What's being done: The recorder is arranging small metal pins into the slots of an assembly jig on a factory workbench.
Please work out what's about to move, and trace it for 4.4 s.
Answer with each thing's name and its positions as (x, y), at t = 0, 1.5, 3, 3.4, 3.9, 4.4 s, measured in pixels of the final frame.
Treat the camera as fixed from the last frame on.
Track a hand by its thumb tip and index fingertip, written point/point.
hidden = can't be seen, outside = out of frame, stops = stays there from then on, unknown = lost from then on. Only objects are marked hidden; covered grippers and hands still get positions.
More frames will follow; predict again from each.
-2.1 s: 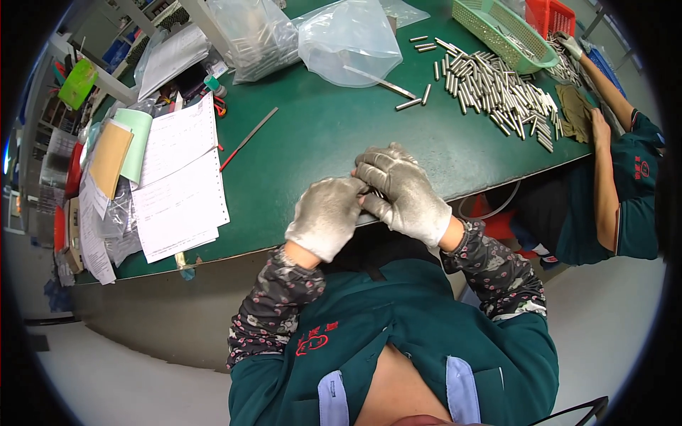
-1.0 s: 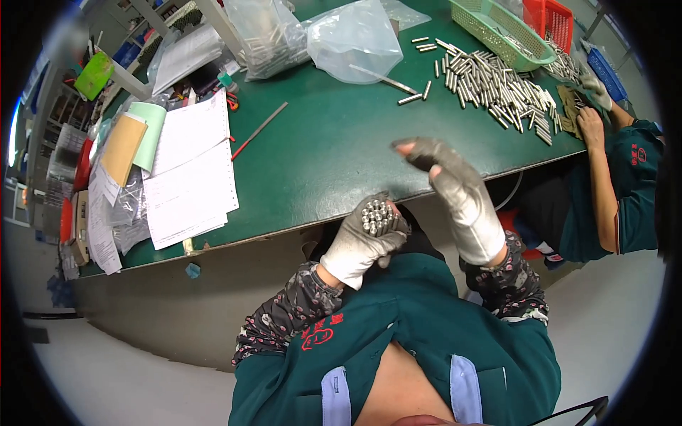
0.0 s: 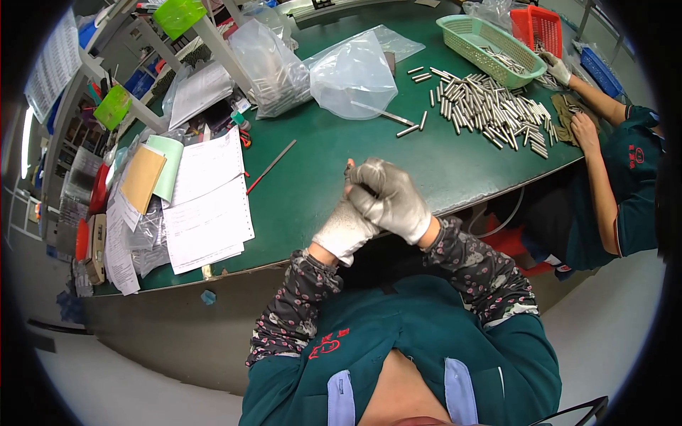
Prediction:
bundle of metal pins: hidden (422, 176) (402, 166) (405, 160) (408, 153) (410, 147)
dark sanding block: (389, 64) (389, 64) (371, 174) (378, 189) (389, 177) (376, 165)
left hand: (385, 211)/(365, 157) (384, 131)/(390, 132) (371, 203)/(346, 144) (387, 201)/(351, 146) (386, 195)/(355, 145) (373, 196)/(353, 152)
right hand: (348, 190)/(354, 181) (411, 144)/(406, 144) (389, 150)/(392, 147) (377, 160)/(380, 158) (382, 141)/(386, 138) (400, 116)/(403, 125)

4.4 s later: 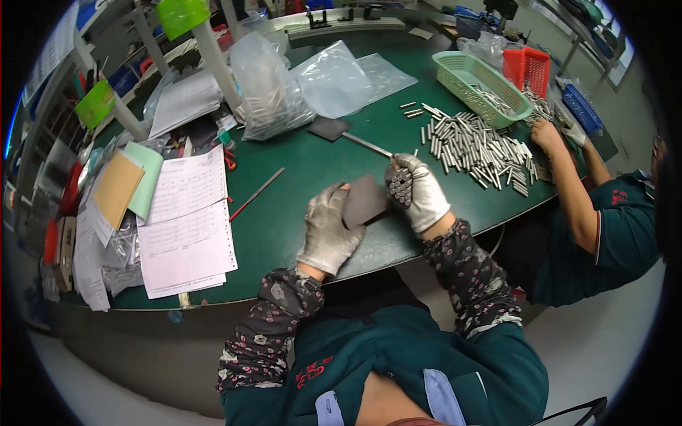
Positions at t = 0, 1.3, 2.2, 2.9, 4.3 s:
bundle of metal pins: (401, 185) hidden (348, 246) hidden (288, 101)
dark sanding block: (364, 201) (281, 157) stops
left hand: (358, 232)/(341, 186) (380, 297)/(386, 264) (381, 268)/(377, 246) (384, 279)/(382, 241) (261, 96)/(270, 91)
right hand: (394, 153)/(395, 163) (340, 266)/(348, 250) (330, 225)/(343, 222) (324, 246)/(329, 249) (340, 124)/(326, 97)

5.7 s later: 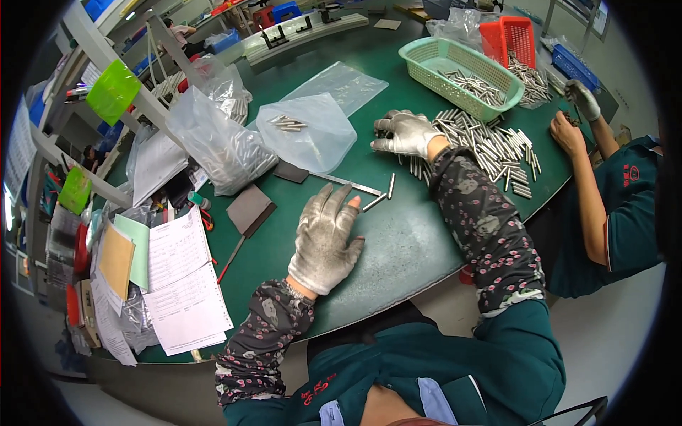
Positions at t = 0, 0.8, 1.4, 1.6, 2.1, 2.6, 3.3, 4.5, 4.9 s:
bundle of metal pins: (413, 162) (397, 235) (347, 278) (347, 277) (351, 275) (350, 273) (359, 257) (369, 267) (361, 275)
left hand: (355, 242)/(358, 199) (376, 253)/(374, 227) (320, 301)/(313, 289) (316, 295)/(305, 281) (327, 291)/(316, 275) (328, 291)/(313, 273) (367, 273)/(340, 249) (363, 281)/(354, 253) (355, 299)/(336, 272)
right hand: (375, 149)/(381, 128) (397, 252)/(390, 231) (368, 284)/(360, 270) (389, 274)/(380, 257) (375, 289)/(372, 264) (380, 284)/(372, 255) (390, 254)/(386, 233) (398, 283)/(374, 237) (396, 294)/(369, 256)

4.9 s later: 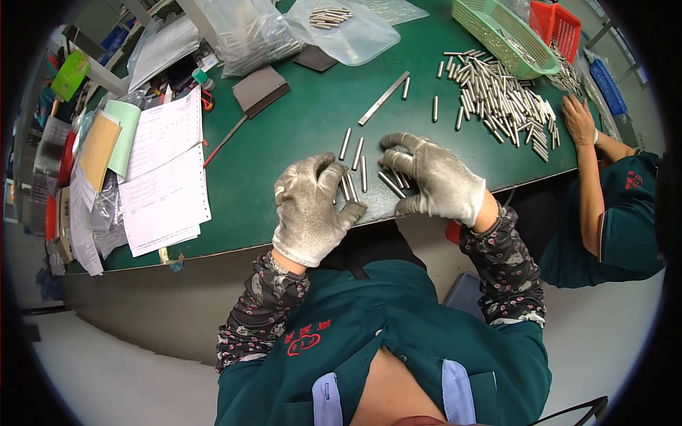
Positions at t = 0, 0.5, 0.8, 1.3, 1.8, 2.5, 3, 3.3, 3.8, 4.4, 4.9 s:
flat metal strip: (384, 98) (384, 98) (384, 98) (384, 98) (384, 98) (384, 98) (384, 98) (384, 98) (384, 98) (399, 92) (404, 96)
bundle of metal pins: (368, 181) (363, 177) (365, 176) (367, 183) (344, 191) (372, 181) (338, 185) (336, 188) (347, 184) stops
left hand: (356, 207)/(342, 170) (360, 194)/(348, 167) (360, 188)/(351, 166) (346, 189)/(344, 163) (341, 211)/(327, 170) (347, 188)/(338, 172) (327, 226)/(305, 181) (327, 221)/(308, 176) (310, 200)/(316, 166) (277, 178)/(281, 164) (292, 162)/(294, 143)
right hand: (402, 210)/(381, 160) (385, 197)/(368, 164) (388, 197)/(374, 168) (380, 208)/(367, 166) (358, 209)/(347, 170) (390, 194)/(380, 167) (355, 205)/(338, 162) (349, 212)/(334, 161) (356, 144)/(339, 134) (420, 146)/(405, 139) (433, 127)/(422, 112)

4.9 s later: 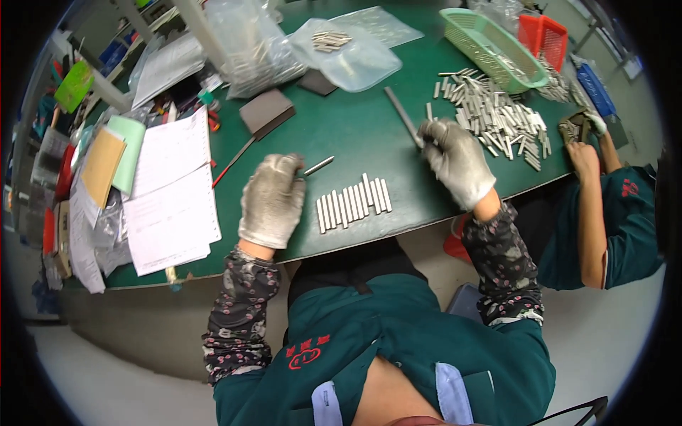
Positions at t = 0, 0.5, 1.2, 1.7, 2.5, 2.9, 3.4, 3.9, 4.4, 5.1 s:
bundle of metal pins: (354, 202) (354, 202) (354, 202) (354, 202) (372, 201) (362, 201) (371, 197) (347, 203) (347, 204) (343, 207)
left hand: (299, 182)/(301, 164) (302, 179)/(302, 162) (288, 213)/(297, 205) (305, 215)/(307, 183) (364, 229)/(360, 175) (340, 238)/(316, 175) (354, 225)/(338, 179) (316, 247)/(291, 187) (306, 241)/(289, 199) (321, 217)/(323, 209)
right hand: (433, 146)/(422, 132) (437, 133)/(427, 124) (420, 199)/(404, 185) (427, 188)/(419, 176) (386, 215)/(380, 172) (408, 216)/(404, 178) (410, 214)/(408, 177) (369, 256)/(361, 193) (394, 214)/(390, 165) (333, 213)/(331, 187)

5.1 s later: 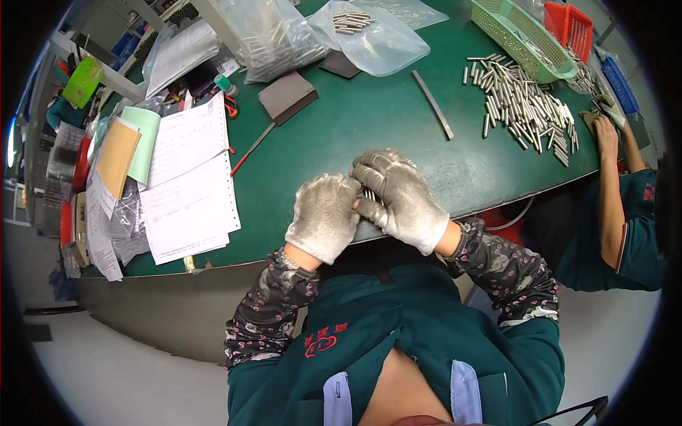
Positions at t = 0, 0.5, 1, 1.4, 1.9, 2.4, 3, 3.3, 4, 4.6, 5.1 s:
dark sanding block: (288, 97) (288, 97) (288, 97) (288, 97) (288, 97) (288, 97) (288, 97) (288, 97) (288, 97) (291, 95) (356, 147)
bundle of metal pins: (369, 196) (375, 235) (377, 240) (371, 178) (368, 177) (369, 174) (367, 172) (365, 173) hidden hidden (383, 141)
left hand: (346, 205)/(347, 197) (343, 239)/(390, 234) (393, 245)/(399, 225) (389, 192)/(380, 160) (380, 191)/(373, 157) (385, 183)/(374, 146) (382, 189)/(370, 158) (382, 186)/(366, 151) (373, 200)/(353, 157) (302, 129)/(273, 92) (345, 173)/(327, 123)
right hand: (358, 201)/(357, 175) (367, 242)/(361, 225) (382, 218)/(358, 216) (395, 187)/(383, 161) (385, 183)/(376, 163) (369, 188)/(366, 169) (395, 181)/(392, 170) (395, 181)/(385, 170) (322, 211)/(331, 155) (358, 160)/(366, 155) (379, 136)/(379, 130)

